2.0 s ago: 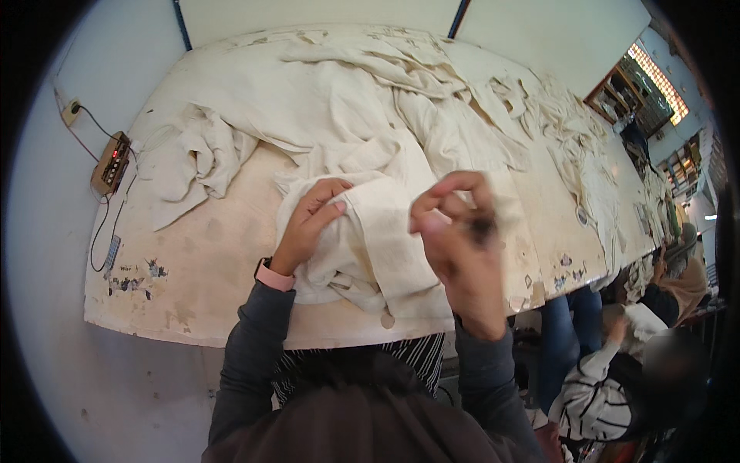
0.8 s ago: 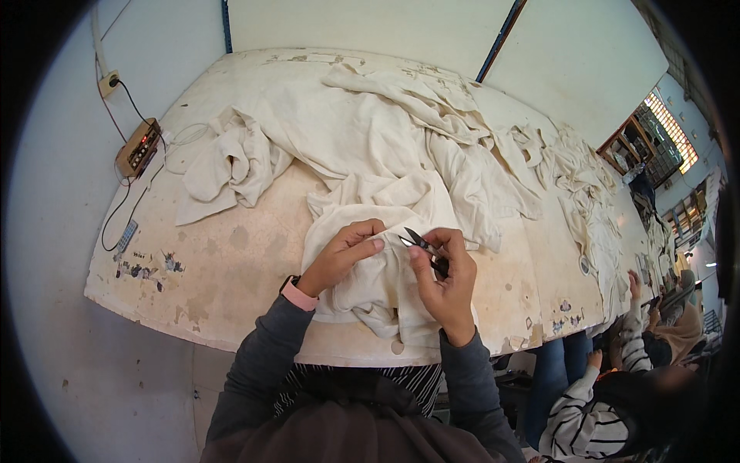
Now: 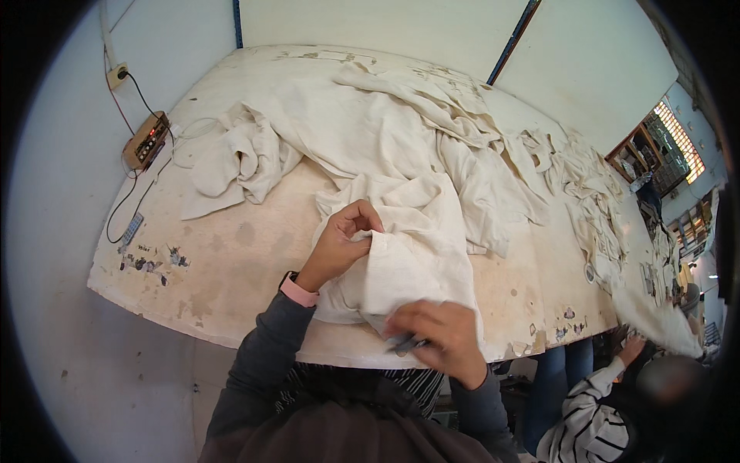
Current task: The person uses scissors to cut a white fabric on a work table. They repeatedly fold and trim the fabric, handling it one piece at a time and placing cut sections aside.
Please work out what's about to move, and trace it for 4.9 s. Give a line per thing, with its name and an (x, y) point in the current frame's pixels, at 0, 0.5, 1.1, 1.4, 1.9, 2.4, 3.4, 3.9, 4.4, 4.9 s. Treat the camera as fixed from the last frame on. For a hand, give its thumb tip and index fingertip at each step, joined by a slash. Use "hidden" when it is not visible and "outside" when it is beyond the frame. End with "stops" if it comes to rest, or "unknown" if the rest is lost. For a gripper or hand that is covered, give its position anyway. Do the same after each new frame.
small black thread scissors: (407, 343) (393, 308) (510, 206) (423, 283) (405, 300) (405, 301) (486, 302) (502, 201) (421, 306) (420, 337)
white fabric garment: (402, 255) (404, 253) (417, 259) (401, 248) (405, 253) (406, 252) (381, 254) (399, 252) (414, 249) (418, 263)
left hand: (386, 242)/(377, 231) (388, 247)/(384, 237) (366, 284)/(378, 269) (384, 310)/(398, 280) (391, 319)/(402, 276) (396, 317)/(405, 272) (286, 312)/(266, 194) (325, 276)/(315, 231) (377, 273)/(368, 236) (385, 291)/(377, 251)
right hand: (405, 321)/(405, 309) (382, 309)/(398, 277) (485, 196)/(494, 188) (417, 287)/(425, 264) (414, 309)/(417, 295) (415, 306)/(418, 293) (481, 292)/(494, 284) (494, 201)/(503, 187) (397, 309)/(400, 288) (407, 305)/(413, 305)

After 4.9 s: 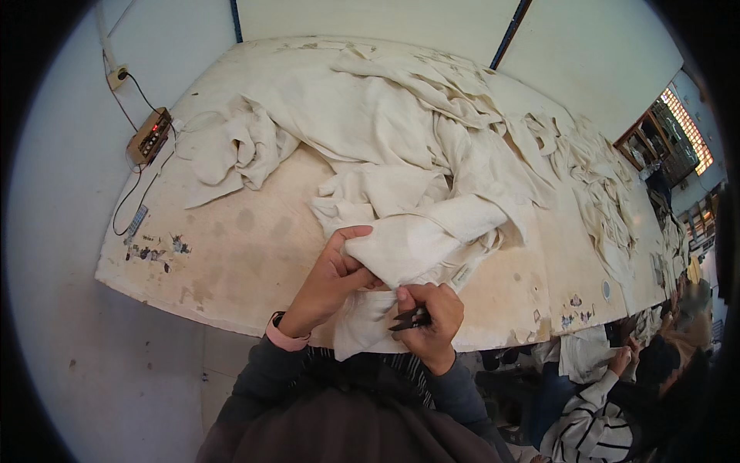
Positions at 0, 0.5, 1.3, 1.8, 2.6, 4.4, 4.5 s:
small black thread scissors: (412, 319) (453, 298) (403, 285) (413, 283) (422, 276) (388, 303) (383, 301)
white fabric garment: (410, 243) (412, 244) (404, 234) stops
left hand: (377, 273)/(369, 232) (396, 294)/(389, 242) (371, 275)/(360, 236) (374, 280)/(364, 240) (366, 289)/(336, 221) (358, 292)/(338, 242) (358, 296)/(341, 249)
right hand: (399, 286)/(404, 286) (420, 289)/(422, 289) (404, 291)/(411, 274) (406, 286)/(415, 272) (415, 263)/(414, 253) (381, 305)/(371, 286) (378, 304)/(368, 285)

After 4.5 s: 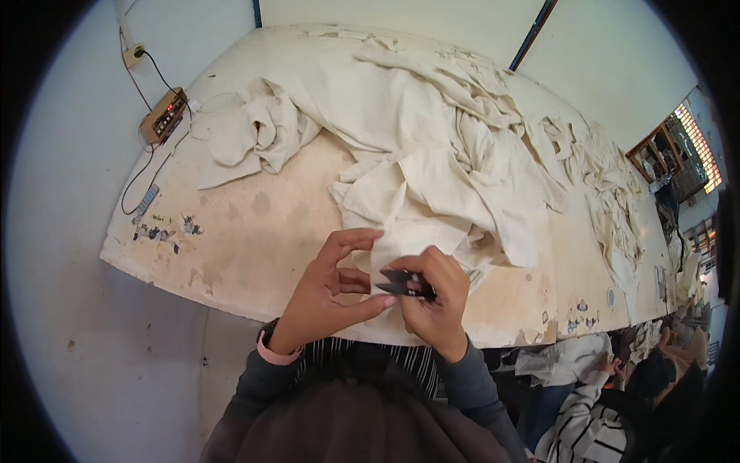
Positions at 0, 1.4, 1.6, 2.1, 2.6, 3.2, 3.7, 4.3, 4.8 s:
small black thread scissors: (407, 286) (610, 273) (576, 261) (463, 229) (539, 236) (504, 259) (379, 287) (386, 289) (398, 285)
white fabric garment: (428, 220) (434, 243) (443, 252) (407, 193) (373, 199) (388, 225) (404, 210) stops
left hand: (383, 279)/(367, 231) (337, 273)/(353, 258) (284, 221)/(317, 206) (362, 255)/(367, 245) (226, 172)/(233, 147) (297, 286)/(293, 247) (360, 306)/(360, 237) (366, 313)/(370, 240) (365, 311)/(366, 238)
right hand: (401, 288)/(394, 268) (599, 248)/(615, 239) (653, 176)/(669, 172) (442, 228)/(448, 200) (519, 246)/(515, 218) (489, 265)/(494, 245) (359, 285)/(379, 288) (366, 286)/(381, 290) (370, 286)/(382, 281)

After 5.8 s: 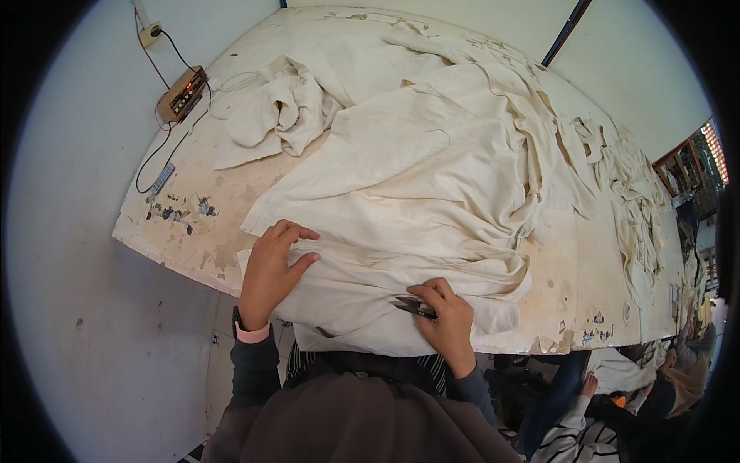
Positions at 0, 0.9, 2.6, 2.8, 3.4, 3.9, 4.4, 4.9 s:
small black thread scissors: (416, 307) (413, 347) (483, 276) (471, 290) (481, 274) (463, 275) (484, 269) (475, 257)
white fabric garment: (393, 214) (398, 215) (402, 221) (408, 219) (410, 217) stops
left hand: (315, 258)/(312, 240) (392, 263)/(381, 246) (417, 281)/(412, 271) (420, 278)/(414, 269) (415, 298)/(442, 278) (411, 293)/(446, 242) (408, 287)/(431, 236) (403, 291)/(431, 240)
right hand: (420, 314)/(412, 293) (419, 352)/(407, 339) (463, 262)/(459, 263) (452, 279)/(453, 265) (472, 266)/(472, 253) (442, 275)/(463, 275) (451, 261)/(460, 266) (448, 270)/(453, 256)

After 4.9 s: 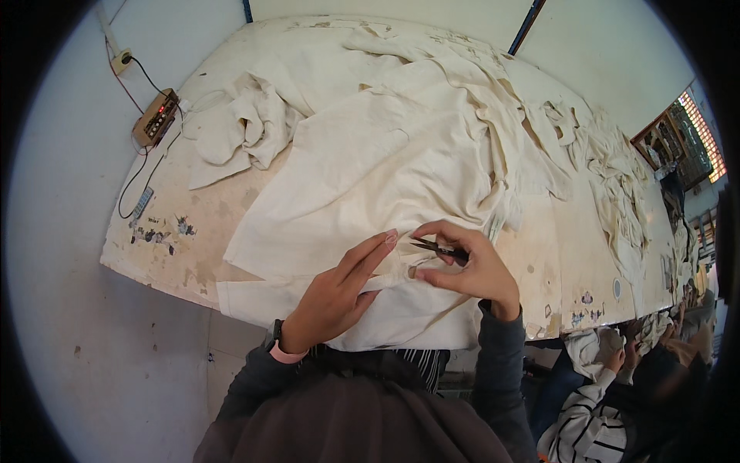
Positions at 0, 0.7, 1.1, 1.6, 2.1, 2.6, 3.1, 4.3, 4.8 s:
small black thread scissors: (443, 250) (431, 253) (427, 274) (433, 269) (433, 282) (427, 287) (485, 267) (450, 290) (424, 283)
left hand: (374, 291)/(393, 238) (381, 291)/(398, 257) (374, 293)/(405, 249) (376, 295)/(400, 245) (375, 300)/(389, 241) (377, 301)/(392, 252) (292, 244)/(282, 214) (400, 241)/(396, 243) (392, 241)/(398, 239)
right hand: (417, 266)/(421, 252) (422, 251)/(420, 240) (406, 277)/(428, 276) (408, 279)/(419, 269) (414, 286)/(431, 277) (410, 290)/(428, 284) (458, 264)/(467, 260) (432, 290)/(442, 289) (413, 275)/(426, 282)

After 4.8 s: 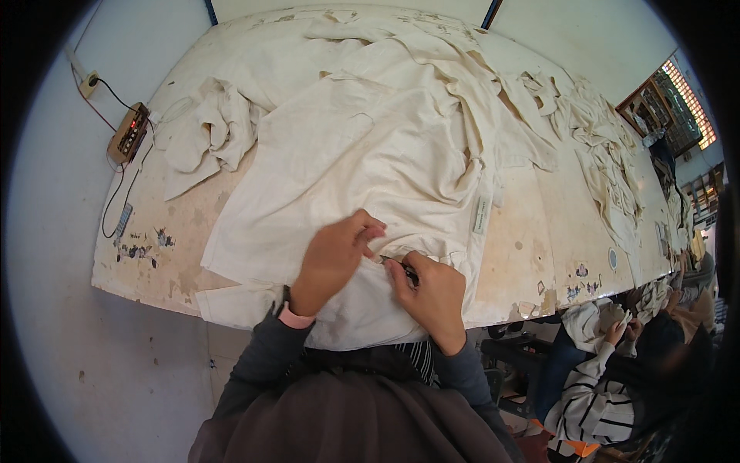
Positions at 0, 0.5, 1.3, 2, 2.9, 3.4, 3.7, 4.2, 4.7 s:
small black thread scissors: (404, 270) (435, 261) (432, 257) (420, 261) (461, 280) (444, 308) (441, 265) (439, 274) (429, 280)
left hand: (366, 230)/(372, 227) (390, 255)/(379, 243) (387, 233)/(375, 228) (395, 227)/(392, 226) (364, 266)/(358, 272) (382, 278)/(372, 280) (393, 271)/(405, 241) (393, 276)/(413, 249) (387, 281)/(413, 254)
right hand: (391, 263)/(407, 268) (422, 251)/(431, 261) (416, 254)/(431, 257) (408, 251)/(427, 260) (426, 277)/(432, 252) (415, 302)/(411, 282) (427, 265)/(434, 253) (407, 267)/(433, 268) (402, 279)/(423, 275)

